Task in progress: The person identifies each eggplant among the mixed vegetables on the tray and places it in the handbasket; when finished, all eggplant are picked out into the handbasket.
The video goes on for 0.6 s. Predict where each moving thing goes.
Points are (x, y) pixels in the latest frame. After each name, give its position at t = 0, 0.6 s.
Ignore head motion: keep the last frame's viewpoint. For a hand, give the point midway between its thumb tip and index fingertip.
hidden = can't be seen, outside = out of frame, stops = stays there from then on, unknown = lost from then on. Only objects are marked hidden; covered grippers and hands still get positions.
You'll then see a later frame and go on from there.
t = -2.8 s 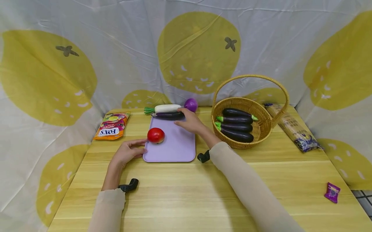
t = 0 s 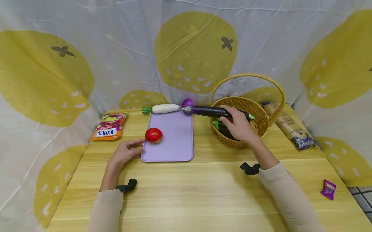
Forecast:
long dark purple eggplant: (209, 112) (237, 114)
right hand: (217, 112) (244, 114)

